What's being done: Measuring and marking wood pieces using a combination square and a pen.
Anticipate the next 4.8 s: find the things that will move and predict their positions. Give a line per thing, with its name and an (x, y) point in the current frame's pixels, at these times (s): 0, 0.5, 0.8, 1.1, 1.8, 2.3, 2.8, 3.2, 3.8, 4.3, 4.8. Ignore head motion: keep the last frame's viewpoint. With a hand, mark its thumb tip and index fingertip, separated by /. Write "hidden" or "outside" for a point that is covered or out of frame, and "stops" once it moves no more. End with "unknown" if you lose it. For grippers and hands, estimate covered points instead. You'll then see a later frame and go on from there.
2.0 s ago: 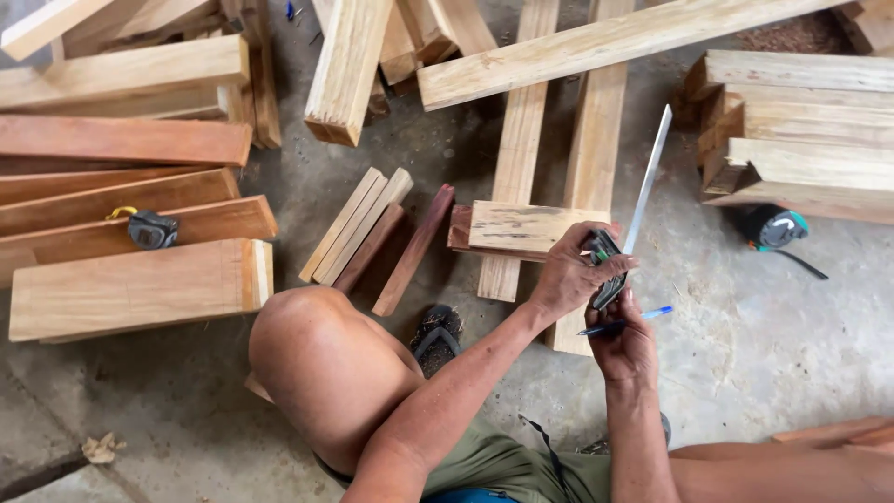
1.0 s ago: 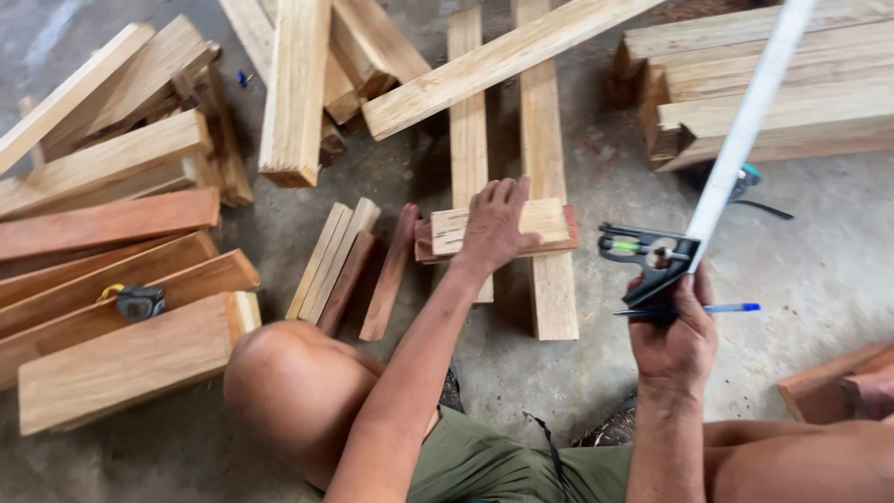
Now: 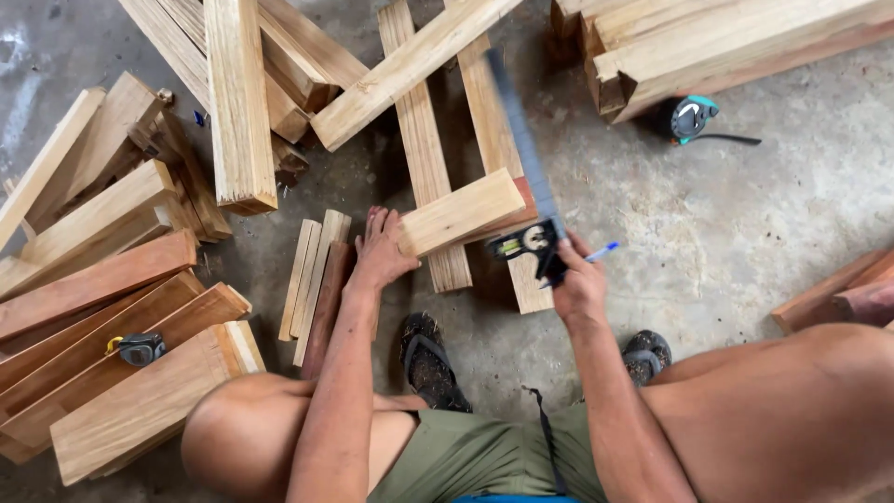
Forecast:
combination square with steel blade: (542, 203) (483, 190) (481, 187) (487, 184) (488, 182) (486, 180) stops
blue ballpoint pen: (583, 263) (533, 252) (534, 254) (533, 256) (535, 248) (540, 193) (518, 183) (523, 195) (536, 212) stops
left hand: (417, 267)/(394, 213) (495, 239)/(477, 194) (493, 236)/(485, 195) (491, 232)/(492, 199) stops
right hand: (566, 244)/(566, 227) (514, 239)/(509, 229) (512, 238)/(508, 227) (515, 237)/(512, 227) (518, 232)/(512, 218) (533, 176)/(526, 182) (504, 181)/(501, 171) (507, 191)/(506, 182) (519, 207)/(521, 199) stops

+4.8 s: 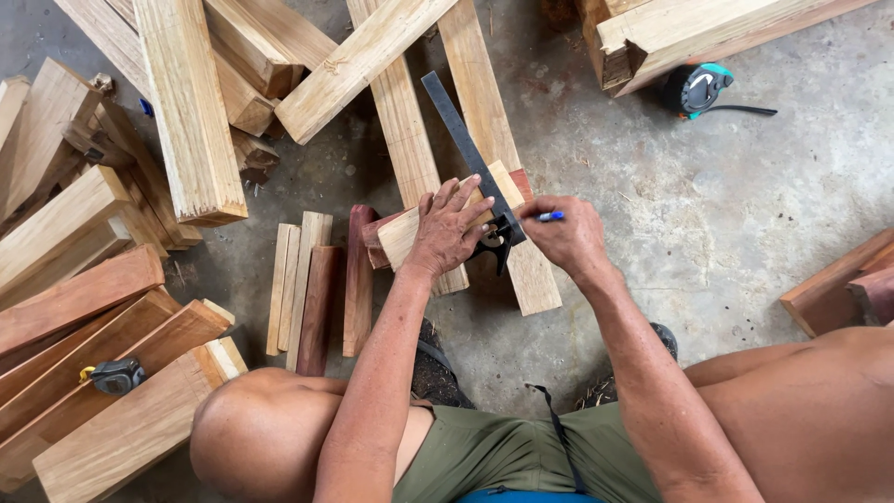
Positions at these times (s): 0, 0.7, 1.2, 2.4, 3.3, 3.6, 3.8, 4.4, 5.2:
combination square with steel blade: (481, 172) (433, 183) (361, 211) (421, 215) (415, 208) (415, 205) (415, 205) (415, 181) (405, 179)
blue ballpoint pen: (543, 217) (486, 235) (476, 201) (495, 242) (493, 243) (494, 241) (494, 241) (395, 199) (378, 208)
left hand: (485, 233)/(492, 205) (463, 209)/(427, 186) (363, 227)/(362, 207) (477, 238)/(470, 206) (488, 246)/(478, 198) (488, 244)/(478, 197) (486, 243)/(478, 197) (477, 239)/(472, 204) (478, 228)/(471, 193)
right hand: (525, 214)/(526, 207) (469, 239)/(460, 231) (481, 229)/(459, 179) (485, 260)/(478, 233) (481, 261)/(477, 234) (483, 259)/(477, 233) (483, 258)/(477, 231) (388, 208)/(392, 210) (378, 229)/(388, 216)

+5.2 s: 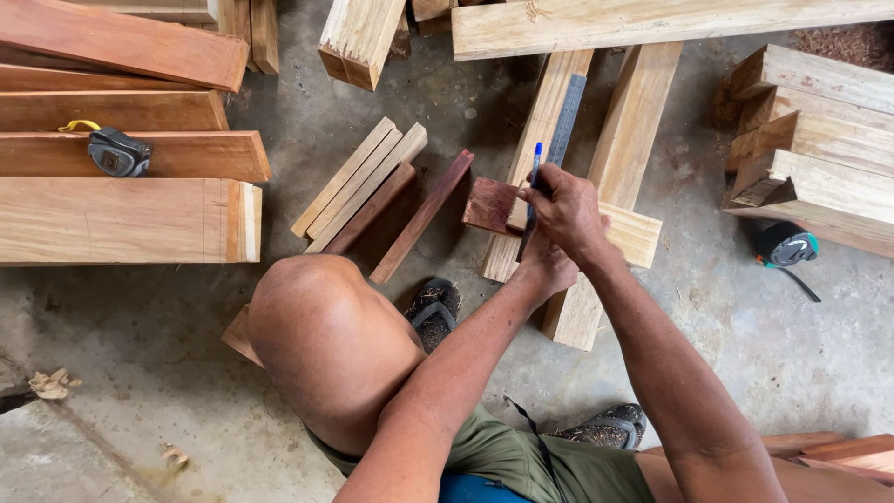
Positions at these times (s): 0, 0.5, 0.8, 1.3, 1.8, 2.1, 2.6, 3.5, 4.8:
combination square with steel blade: (555, 156) (557, 152) (546, 184) (565, 143) (569, 140) (556, 189) (554, 58) (629, 125) (681, 247)
blue ballpoint pen: (535, 170) (541, 166) (562, 149) (551, 149) (552, 159) (613, 154) (594, 205) hidden hidden
short pale wood block with dark streaks: (585, 225) (585, 225) (585, 225) (585, 225) (585, 225) (585, 225) (590, 221) (737, 235) outside
left hand: (588, 245)/(610, 211) (582, 249)/(605, 210) (576, 263)/(600, 218) (581, 260)/(601, 217) (583, 265)/(603, 218) (575, 264)/(614, 227) (625, 95)/(589, 67) (684, 102)/(658, 80) (752, 239)/(731, 195)
right hand: (521, 190)/(536, 184) (523, 189)/(539, 184) (544, 162)/(556, 158) (539, 166)/(551, 159) (540, 173)/(549, 166) (600, 162)/(598, 158) (586, 255)/(601, 192) (746, 259)/(706, 211) outside/(860, 232)

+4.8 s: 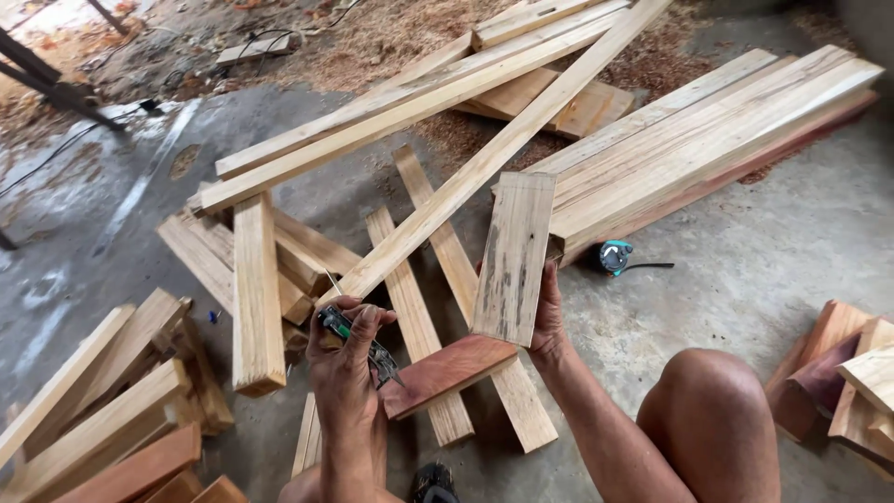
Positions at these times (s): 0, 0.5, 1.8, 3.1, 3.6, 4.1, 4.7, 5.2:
combination square with steel blade: (352, 333) (449, 294) (486, 299) (530, 321) (536, 294) (543, 287) (531, 321) (535, 361)
blue ballpoint pen: hidden hidden outside (605, 358) (600, 356) (601, 355) (574, 376) (576, 414)
short pale wood block with dark streaks: (514, 258) (731, 258) hidden hidden hidden hidden hidden hidden
short reddish wood block: (447, 373) (447, 373) (447, 373) (447, 373) (433, 370) (428, 355) (423, 334) (426, 335)
left hand: (369, 309)/(357, 299) (427, 260)/(413, 261) (477, 259)/(474, 256) (422, 338)/(409, 314) (435, 379)/(429, 343) (404, 344)/(443, 345) (401, 337)/(422, 331) (394, 330)/(424, 322)
right hand: (555, 262)/(495, 250) (803, 287)/(702, 255) outside (590, 333)/(587, 313) (584, 330)/(579, 310) (585, 330)/(581, 309) (558, 352)/(556, 337) (562, 398)/(563, 390)

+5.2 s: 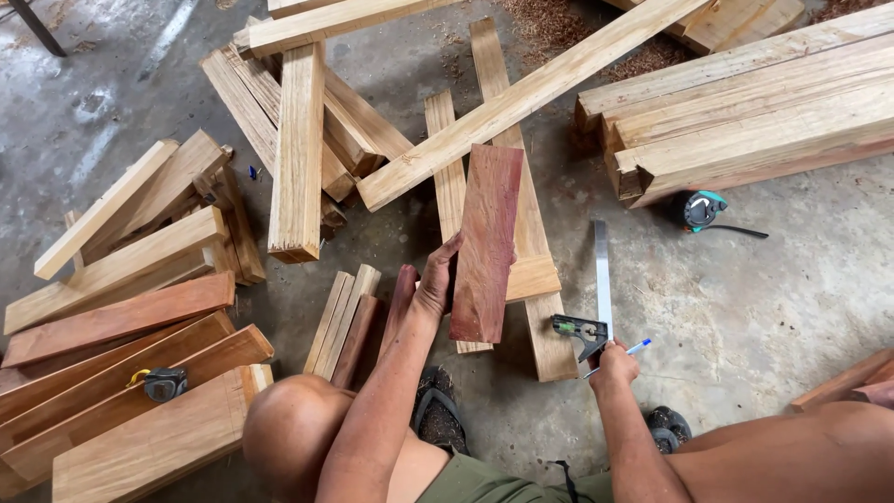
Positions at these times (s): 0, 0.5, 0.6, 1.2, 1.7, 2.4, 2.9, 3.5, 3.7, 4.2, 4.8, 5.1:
combination square with steel blade: (601, 300) (614, 289) (614, 289) (614, 289) (614, 289) (614, 289) (614, 289) (614, 289) (614, 289) (614, 289) (632, 276) (633, 284)
blue ballpoint pen: (619, 358) (631, 321) (611, 309) (571, 301) (638, 334) (555, 308) (534, 319) (630, 341) (623, 340) (620, 338) (620, 339) (643, 344)
short reddish wood block: (486, 243) (499, 254) (511, 262) (520, 279) (506, 276) (513, 273) (509, 272) (481, 267) stops
left hand: (457, 231)/(489, 230) (489, 245)/(498, 229) (504, 266)/(510, 235) (512, 282)/(527, 259) (480, 245)/(515, 242) (499, 252)/(523, 253) (494, 250)/(515, 256) (452, 257)/(469, 259) (471, 267)/(479, 271) (487, 270)/(482, 271) (492, 290)/(483, 246) (491, 293)/(485, 247)
right hand: (608, 339)/(612, 332) (640, 304)/(618, 307) (611, 290)/(596, 294) (557, 289)/(553, 286) (639, 309)/(631, 305) (545, 299)/(549, 289) (524, 312)/(526, 303) (627, 321)/(645, 326) (612, 325)/(636, 334) (606, 325)/(633, 332) (602, 331)/(635, 331) (622, 328)/(627, 327)

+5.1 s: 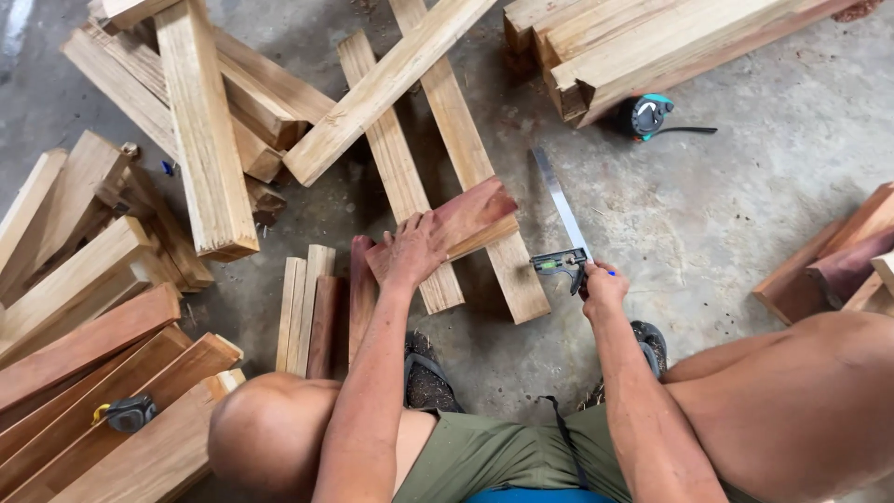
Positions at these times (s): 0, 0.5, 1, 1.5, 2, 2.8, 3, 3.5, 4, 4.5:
combination square with steel blade: (570, 232) (528, 223) (462, 214) (457, 206) (455, 203) (456, 202) (452, 202) (433, 212) stops
blue ballpoint pen: (608, 272) (573, 274) (507, 269) (503, 268) (504, 269) (502, 266) (503, 265) (483, 214) (480, 209) (489, 224)
left hand: (445, 256)/(429, 211) (454, 240)/(436, 210) (470, 266)/(459, 224) (466, 257)/(465, 226) stops
right hand: (586, 261)/(590, 258) (552, 259)/(552, 249) (492, 261)/(489, 256) (489, 261)/(486, 255) (488, 260)/(485, 255) (488, 259)/(485, 252) (489, 255)/(486, 251) (475, 209)/(470, 201) (464, 210)/(464, 200) (476, 228)/(476, 218)

